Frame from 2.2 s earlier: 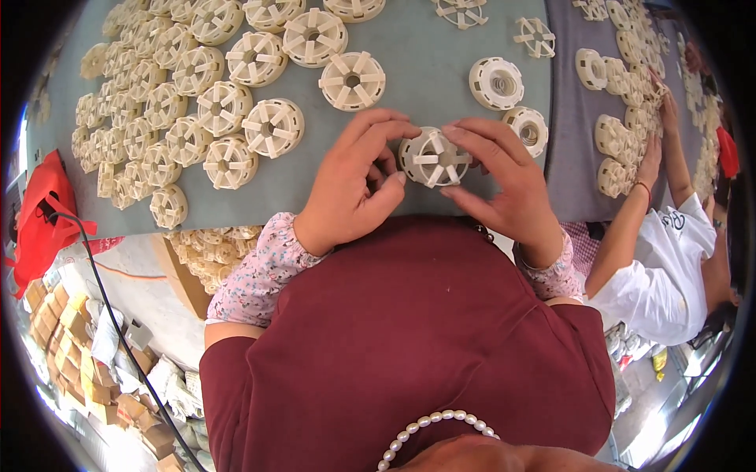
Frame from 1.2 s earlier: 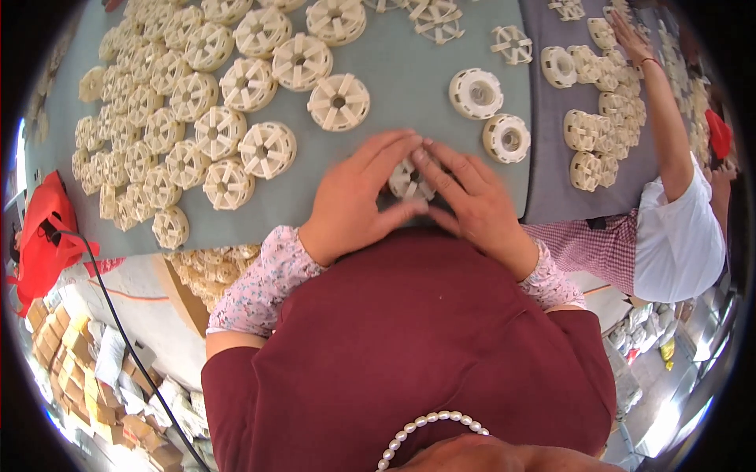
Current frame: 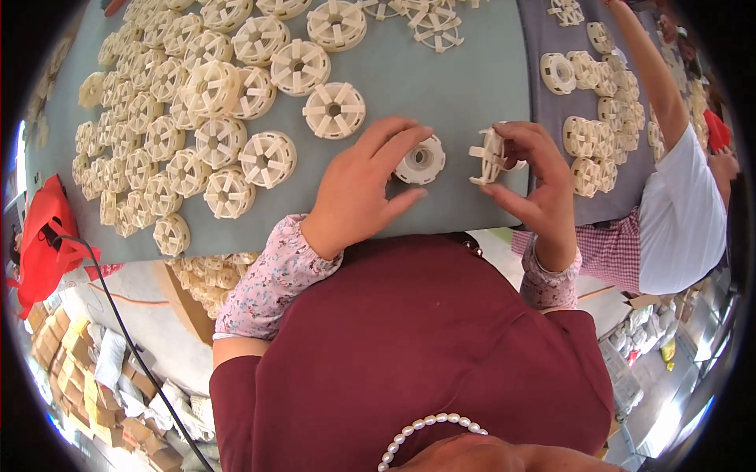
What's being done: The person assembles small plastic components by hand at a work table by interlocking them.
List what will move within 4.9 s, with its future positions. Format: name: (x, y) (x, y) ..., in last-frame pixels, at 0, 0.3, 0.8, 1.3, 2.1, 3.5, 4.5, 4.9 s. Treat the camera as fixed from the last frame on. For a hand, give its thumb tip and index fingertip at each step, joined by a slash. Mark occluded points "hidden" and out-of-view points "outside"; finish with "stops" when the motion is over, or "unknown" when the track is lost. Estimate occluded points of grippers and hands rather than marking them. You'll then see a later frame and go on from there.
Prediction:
spoked cream plastic cap: (488, 157) (463, 161) (431, 163) (434, 161) (399, 81) (459, 86) (415, 163) (410, 164)
left hand: (417, 188)/(427, 135) (412, 177)/(420, 146) (383, 176)/(397, 137) (393, 173)/(400, 146) (418, 187)/(418, 138) (402, 200)/(412, 135) (406, 191)/(407, 136) (403, 188)/(408, 133)
right hand: (485, 185)/(498, 129) (468, 190)/(468, 137) (450, 188)/(435, 133) (452, 191)/(446, 103) (423, 90)/(410, 63) (480, 112)/(454, 65) (437, 188)/(414, 139) (419, 198)/(412, 141)

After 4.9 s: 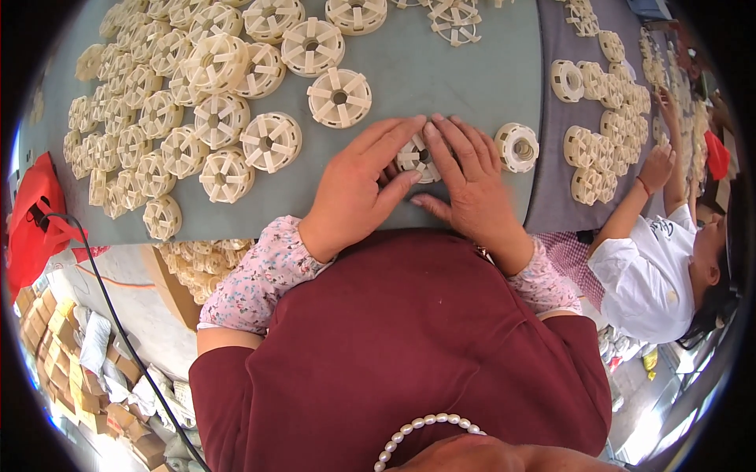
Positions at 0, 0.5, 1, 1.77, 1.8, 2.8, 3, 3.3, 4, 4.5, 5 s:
round cream plastic base: (419, 157) (410, 162) (247, 67) stops
spoked cream plastic cap: (419, 156) (409, 162) (251, 72) (251, 72) (251, 72) (251, 72) (251, 72) (251, 72) hidden hidden hidden
round cream plastic base: (516, 146) (509, 148) (457, 140) (436, 157) (434, 157) (432, 161) (426, 159) (433, 162) (272, 21) (262, 5) (262, 5)
spoked cream plastic cap: hidden (454, 25) (464, 30) (502, 99) (502, 100) (495, 128) (446, 162) (433, 161) (276, 16) outside outside
round cream plastic base: (567, 80) (567, 80) (567, 80) (567, 80) (567, 80) (567, 80) (567, 80) (567, 80) (567, 80) (520, 107) (462, 150)
assembled cream plastic wheel: hidden hidden hidden hidden hidden hidden hidden hidden hidden (582, 85) (531, 50)
left hand: (410, 180)/(421, 124) (401, 189)/(398, 121) (337, 117)/(291, 63) (427, 187)/(442, 131) (426, 187)/(441, 132) (428, 181)/(433, 137) (421, 183)/(420, 132) (423, 181)/(429, 130) (351, 96)/(324, 44) (397, 143)/(411, 93) (454, 176)/(453, 93)
right hand: (423, 191)/(424, 133) (479, 162)/(515, 107) (443, 43)/outside (497, 110)/(508, 80) (500, 116)/(507, 89) (497, 159)/(499, 107) (464, 187)/(455, 132) (444, 191)/(438, 138) (554, 153)/(596, 130) (515, 88)/(542, 62) (461, 114)/(481, 55)

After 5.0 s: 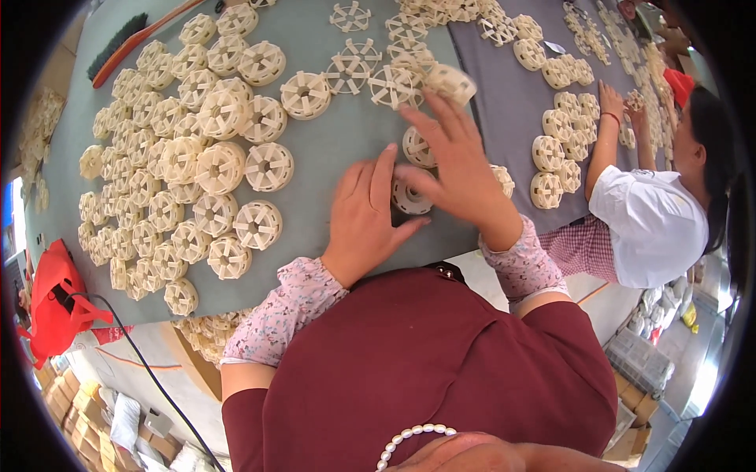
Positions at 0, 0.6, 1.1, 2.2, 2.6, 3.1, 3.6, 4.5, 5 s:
round cream plastic base: (412, 195) (368, 222) (369, 223) (366, 225) (362, 226) (378, 212) (437, 143) (246, 343) hidden
spoked cream plastic cap: (396, 86) (401, 81) (420, 204) (370, 222) (363, 225) (377, 211) (433, 142) hidden hidden
spoked cream plastic cap: hidden hidden hidden (420, 176) (416, 192) hidden hidden hidden hidden
assembled cream plastic wheel: (500, 182) (500, 182) (500, 182) (500, 182) (500, 182) (500, 182) (481, 158) (439, 174) (264, 331)
assembled cream plastic wheel: (449, 84) (442, 70) (437, 59) (437, 59) (437, 59) (437, 59) (477, 150) (465, 155) (286, 306)
left hand: (418, 218)/(391, 149) (370, 247)/(363, 197) (369, 241)/(370, 209) (366, 244)/(354, 202) (358, 249)/(347, 204) (381, 237)/(376, 181) (435, 165)/(444, 113) (248, 335)/(240, 341) (240, 345)/(232, 346)
right hand: (405, 164)/(407, 107) (400, 118)/(391, 62) (426, 233)/(414, 178) (388, 249)/(371, 206) (405, 232)/(400, 184) (425, 80)/(441, 23) (467, 175)/(477, 121) (434, 186)/(477, 115) (300, 320)/(243, 309)

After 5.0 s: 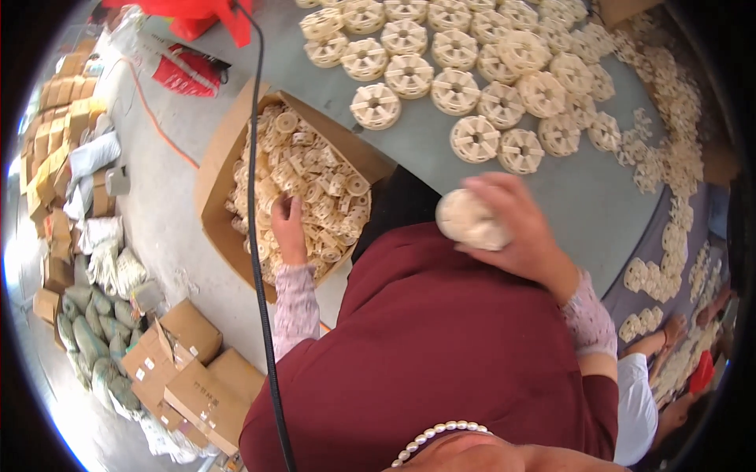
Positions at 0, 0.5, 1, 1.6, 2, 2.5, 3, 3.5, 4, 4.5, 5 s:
round cream plastic base: (523, 51) (523, 51) (523, 51) (523, 51) (523, 51) (523, 51) (523, 51) (523, 51) (523, 51) (542, 46) (525, 44)
round cream plastic base: (541, 93) (541, 93) (541, 93) (541, 93) (541, 93) (541, 93) (541, 93) (549, 91) (518, 97) (556, 43) (545, 39)
assembled cream plastic wheel: (470, 219) (283, 217) hidden hidden hidden hidden hidden hidden hidden hidden hidden
assembled cream plastic wheel: (520, 151) (520, 151) (520, 151) (465, 140) (475, 145) (488, 134) (398, 221) hidden hidden hidden hidden
assembled cream plastic wheel: (475, 138) (475, 138) (475, 138) (462, 142) (472, 147) (479, 137) (397, 223) hidden hidden hidden hidden
assembled cream plastic wheel: (559, 135) (553, 131) (537, 149) (467, 135) (477, 141) (492, 132) (396, 220) hidden hidden hidden hidden
assembled cream plastic wheel: (376, 106) (376, 106) (376, 106) (374, 85) (410, 84) (281, 259) hidden hidden hidden hidden hidden
assembled cream plastic wheel: (501, 105) (501, 105) (501, 105) (501, 105) (501, 105) (501, 105) (501, 105) (501, 105) (518, 101) (551, 43) (536, 41)
left hand: (302, 199)/(284, 192) (282, 216)/(279, 213) (267, 188)/(243, 192) (398, 96)/(356, 62) (415, 106)/(420, 54) (293, 246)/(269, 259) (378, 248)/(389, 181) (267, 248)/(264, 243) (372, 152)/(345, 127) (433, 67)/(408, 18) (412, 54)/(423, 19)
right hand: (465, 241)/(464, 184) (526, 162)/(544, 131) (530, 167)/(561, 129) (455, 162)/(464, 116) (466, 167)/(480, 119) (474, 154)/(494, 109) (405, 239)/(369, 216) (549, 114)/(555, 74) (505, 115)/(517, 64) (522, 65)/(559, 20) (515, 71)/(547, 14)

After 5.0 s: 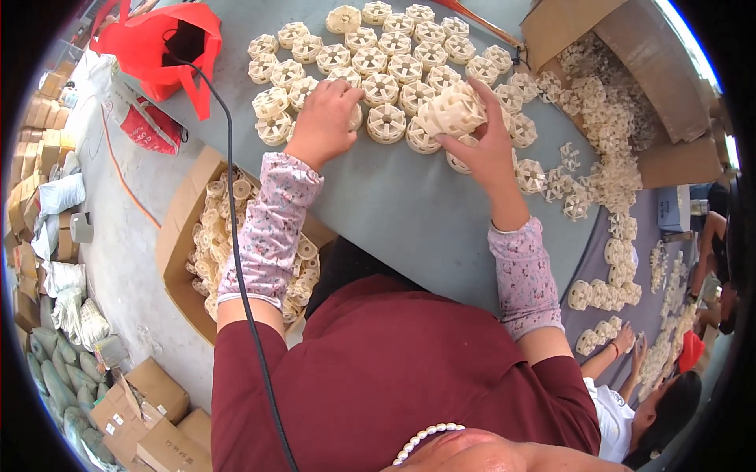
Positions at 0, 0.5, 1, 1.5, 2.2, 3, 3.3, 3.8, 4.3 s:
round cream plastic base: (446, 113) (440, 191) (384, 240) hidden hidden hidden hidden hidden hidden
round cream plastic base: (465, 105) (464, 177) (394, 222) hidden hidden hidden hidden hidden hidden
assembled cream plastic wheel: (455, 110) (451, 186) (386, 234) (267, 282) hidden hidden hidden hidden hidden
left hand: (351, 129)/(360, 96) (305, 213)/(295, 168) (260, 250)/(247, 259) (265, 290)/(269, 270) (320, 166)/(282, 136) (212, 265)/(197, 269) (267, 261)/(261, 243) (220, 292)/(215, 296) (218, 286)/(211, 295)
right hand: (437, 139)/(467, 81) (434, 224)/(462, 145) (387, 273)/(383, 194) (286, 287)/(245, 263) (330, 107)/(314, 73) (313, 135)/(285, 99) (293, 251)/(257, 231) (292, 148)/(283, 141) (285, 185)/(256, 166)

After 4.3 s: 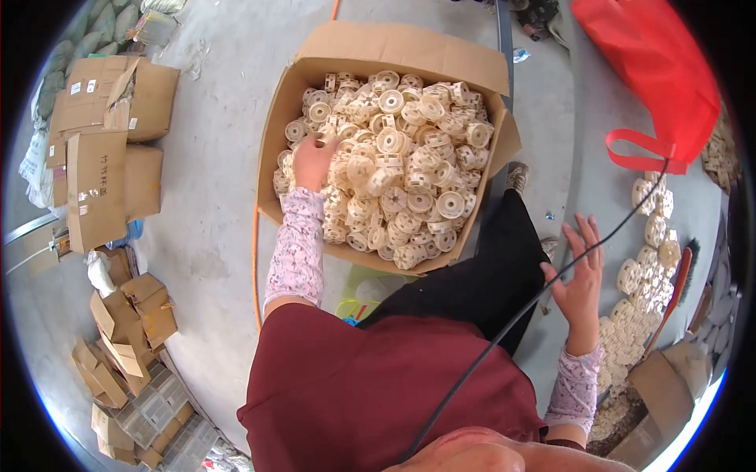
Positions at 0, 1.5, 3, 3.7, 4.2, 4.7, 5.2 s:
left hand: (342, 145)/(319, 134) (291, 147)/(282, 140) (308, 131)/(297, 129) (370, 204)/(369, 189) (531, 355)/(552, 361) (521, 371)/(555, 368) (539, 433)/(543, 429)
right hand: (547, 264)/(563, 229) (568, 273)/(573, 250) (570, 277)/(575, 255) (546, 257)/(551, 228) (552, 388)/(561, 386) outside (504, 444)/(535, 448)

